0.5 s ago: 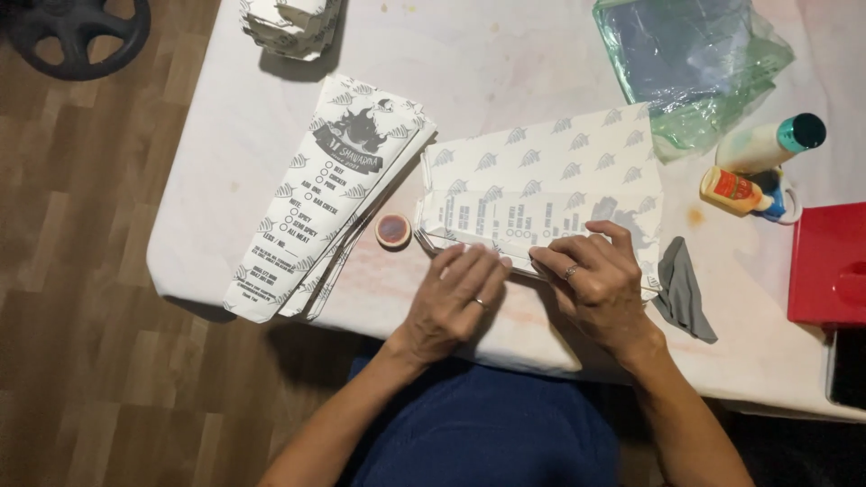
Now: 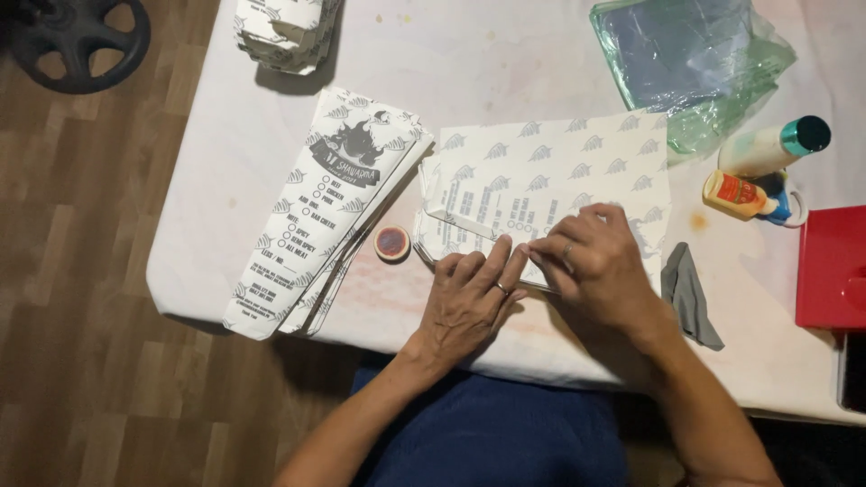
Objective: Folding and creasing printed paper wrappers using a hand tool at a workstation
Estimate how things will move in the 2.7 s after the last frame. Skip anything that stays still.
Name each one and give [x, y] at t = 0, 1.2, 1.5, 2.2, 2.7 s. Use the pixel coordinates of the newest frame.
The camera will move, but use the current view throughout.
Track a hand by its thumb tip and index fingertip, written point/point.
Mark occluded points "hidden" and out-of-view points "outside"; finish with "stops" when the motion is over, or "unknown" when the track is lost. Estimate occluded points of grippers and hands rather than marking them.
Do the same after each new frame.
printed white paper wrapper sheet: [548, 196] [547, 230] [550, 231] stops
left hand: [526, 290]/[526, 247] [525, 288]/[516, 255] [477, 231]/[483, 228] [479, 224]/[483, 227] [496, 245]/[494, 245]
right hand: [534, 250]/[535, 249] [537, 252]/[543, 256] [537, 252]/[542, 256] [601, 278]/[602, 282] [599, 273]/[604, 274]

